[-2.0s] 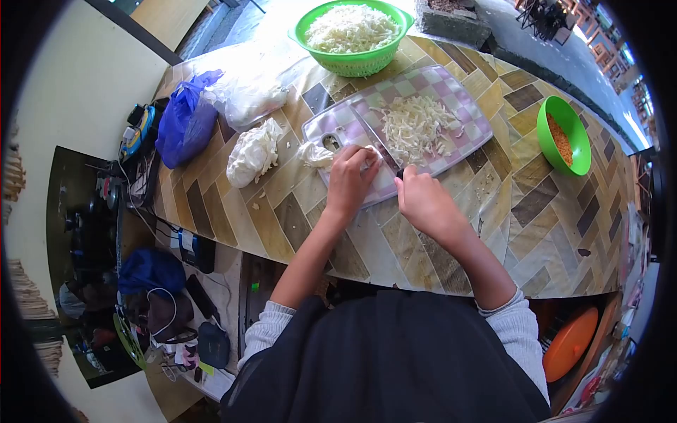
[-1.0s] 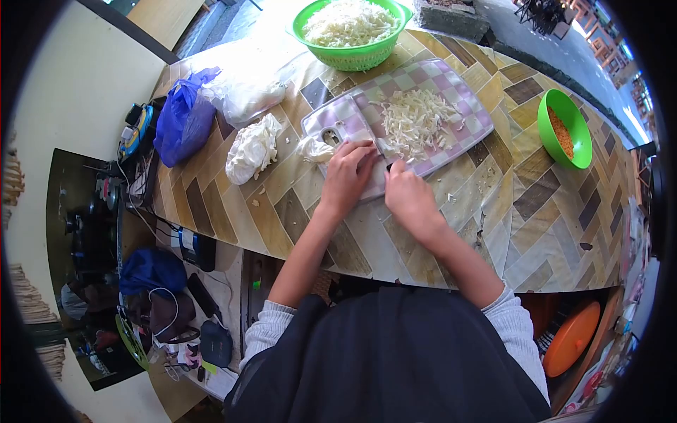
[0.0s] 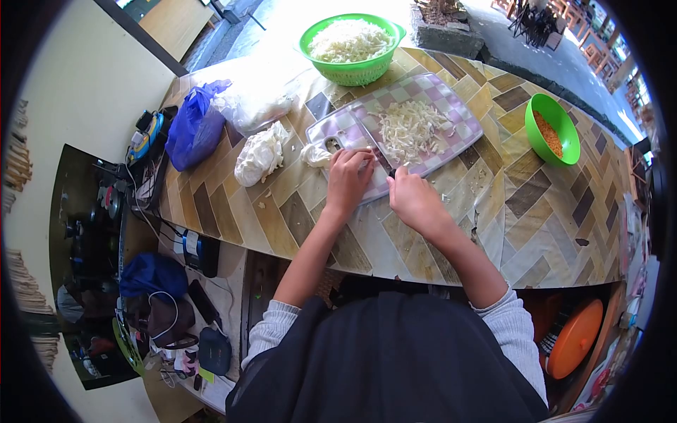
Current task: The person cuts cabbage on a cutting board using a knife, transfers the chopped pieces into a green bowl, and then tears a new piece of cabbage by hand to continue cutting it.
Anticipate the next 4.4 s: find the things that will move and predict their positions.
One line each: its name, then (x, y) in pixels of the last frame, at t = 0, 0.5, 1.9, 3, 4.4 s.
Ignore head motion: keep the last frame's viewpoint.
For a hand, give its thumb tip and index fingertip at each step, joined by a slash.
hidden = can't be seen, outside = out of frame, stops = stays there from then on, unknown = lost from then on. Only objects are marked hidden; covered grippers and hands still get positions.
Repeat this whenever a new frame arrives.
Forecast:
right hand: (389, 179)/(402, 182) (383, 177)/(393, 181) (385, 165)/(398, 169) (385, 179)/(396, 183) (385, 175)/(396, 179)

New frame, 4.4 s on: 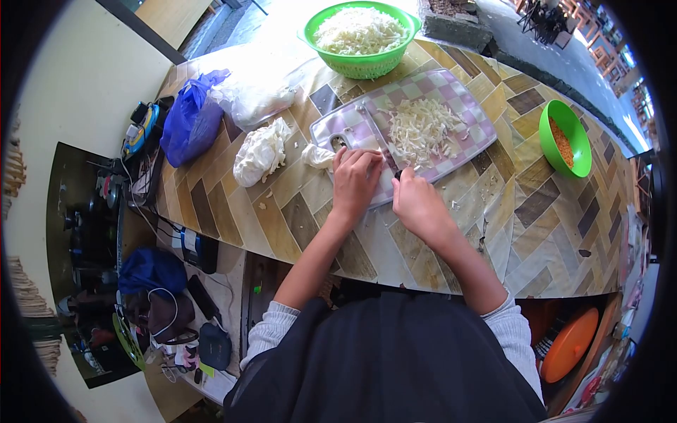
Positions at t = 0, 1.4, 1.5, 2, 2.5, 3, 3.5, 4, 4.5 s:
left hand: (380, 162)/(379, 159) (375, 179)/(379, 163) (374, 179)/(378, 162) (377, 181)/(378, 163) (375, 181)/(377, 165) (375, 183)/(377, 165) (375, 181)/(378, 166) stops
right hand: (395, 180)/(406, 185) (392, 185)/(404, 189) (390, 186)/(401, 189) (392, 186)/(404, 190) (391, 173)/(402, 176) (382, 175)/(394, 176) (382, 180)/(394, 183) (388, 187)/(400, 191) (385, 180)/(395, 184)

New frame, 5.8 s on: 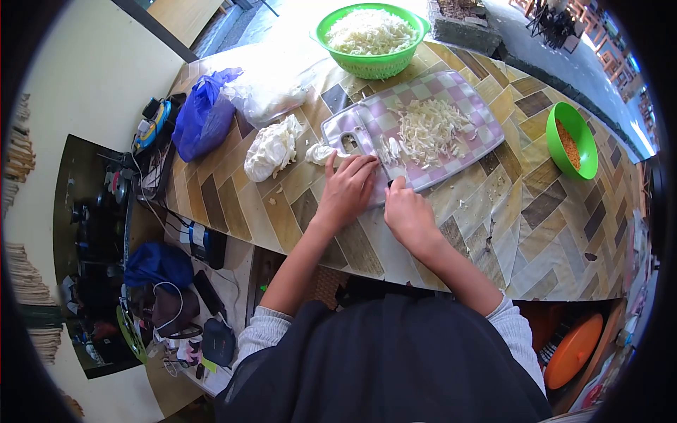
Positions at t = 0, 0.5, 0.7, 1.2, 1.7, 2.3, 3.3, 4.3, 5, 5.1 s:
kitchen knife with black handle: (380, 158) (377, 157) (375, 151) (375, 156) (375, 152) (382, 167) (438, 105) (407, 125) (400, 134) (397, 135)
small cabbage piece: (374, 159) (373, 161) (374, 159) (373, 160) (373, 160) (370, 163) (397, 136) (392, 128) stops
left hand: (372, 176)/(376, 164) (365, 182)/(374, 164) (366, 183)/(375, 163) (364, 184)/(373, 164) (363, 186)/(372, 164) (373, 171)/(372, 161) (411, 140)/(397, 133) (391, 128)/(391, 118) stops
right hand: (385, 189)/(398, 193) (386, 188)/(397, 192) (382, 183)/(394, 186) (382, 187)/(393, 191) (384, 181)/(397, 185) (399, 198)/(407, 198) (452, 146)/(453, 140) (440, 156)/(445, 151) (439, 164)/(443, 156) (438, 166)/(443, 157)

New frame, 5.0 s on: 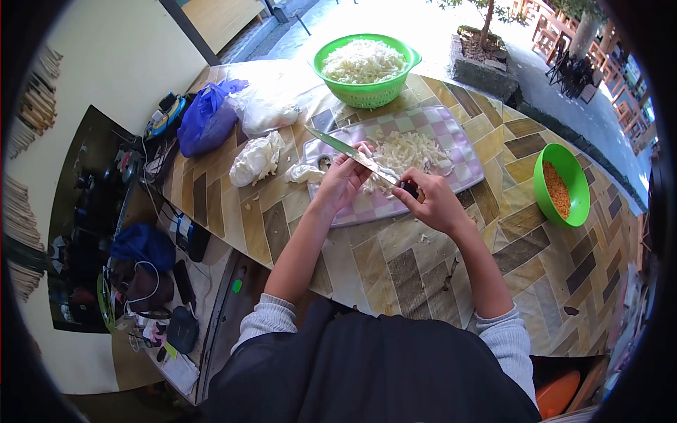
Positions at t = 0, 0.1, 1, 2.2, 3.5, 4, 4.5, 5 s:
kitchen knife with black handle: (362, 160) (359, 160) (362, 160) (373, 147) (380, 141) (379, 163) (375, 164) (364, 153)
small cabbage piece: (364, 151) (364, 152) (370, 158) (382, 158) (374, 158) hidden hidden hidden
left hand: (358, 151)/(364, 142) (357, 152)/(364, 143) (364, 156)/(372, 149) (372, 159)/(379, 153) (371, 162)/(366, 157) (354, 149)/(348, 143) (340, 154)/(337, 144) (383, 182)/(386, 167)
right hand: (396, 193)/(405, 186) (395, 194)/(404, 188) (395, 192)/(402, 186) (399, 182)/(405, 179) (402, 177)/(411, 177) (394, 187)/(398, 178) (393, 198)/(396, 181) (392, 198)/(396, 175)

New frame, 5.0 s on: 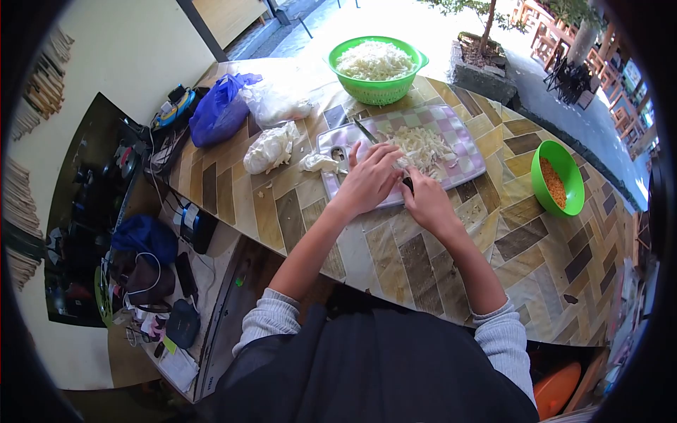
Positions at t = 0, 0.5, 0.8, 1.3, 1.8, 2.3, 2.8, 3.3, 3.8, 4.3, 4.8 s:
kitchen knife with black handle: (378, 143) (365, 160) (374, 160) (375, 167) (372, 172) (370, 165) (369, 162) (367, 162) (367, 159) (368, 160) (382, 156)
pale cabbage leaf chunk: (317, 163) (320, 165) (351, 165) (362, 166) (361, 167) (362, 166) (362, 165) (360, 166) (360, 168) (357, 168) (362, 160)
left hand: (397, 169)/(398, 156) (319, 169)/(316, 157) (353, 173)/(349, 160) (365, 171)/(365, 167) (362, 180)/(365, 172) (359, 181)/(367, 170) (358, 181)/(366, 171) (358, 182)/(365, 171) (354, 179)/(359, 171) (357, 179)/(357, 166) (362, 155)/(360, 152)
right hand: (404, 185)/(406, 164) (375, 183)/(381, 166) (384, 189)/(395, 187) (386, 191)/(401, 201) (378, 198)/(391, 207) (377, 190)/(388, 200) (374, 186)/(385, 197) (371, 183)/(382, 194) (369, 181)/(381, 192) (369, 183)/(382, 193) (389, 177)/(399, 191)

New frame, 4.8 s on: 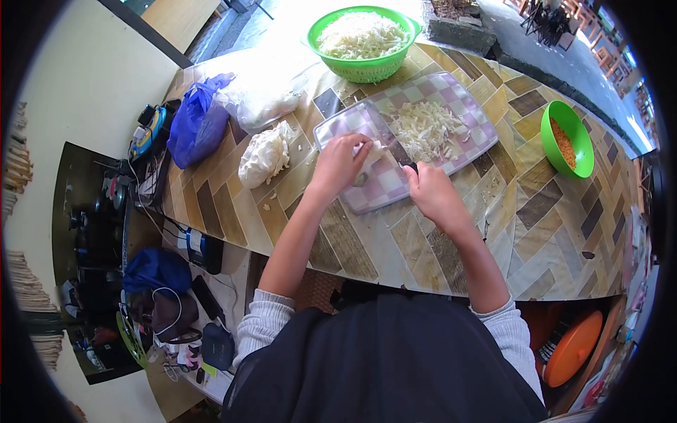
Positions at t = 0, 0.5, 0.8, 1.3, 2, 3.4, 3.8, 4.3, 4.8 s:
kitchen knife with black handle: (392, 143) (387, 140) (384, 151) (382, 153) (381, 145) (380, 149) (375, 144) (376, 151) (376, 150)
left hand: (371, 145)/(366, 142) (376, 165)/(374, 152) stops
right hand: (406, 166)/(417, 177) (404, 169)/(415, 180) (397, 178)/(410, 186) (390, 184)/(402, 192) (390, 171)/(403, 177) (389, 174)/(402, 182) (381, 169)/(394, 176) (382, 181)/(395, 188) (383, 178)/(395, 187)

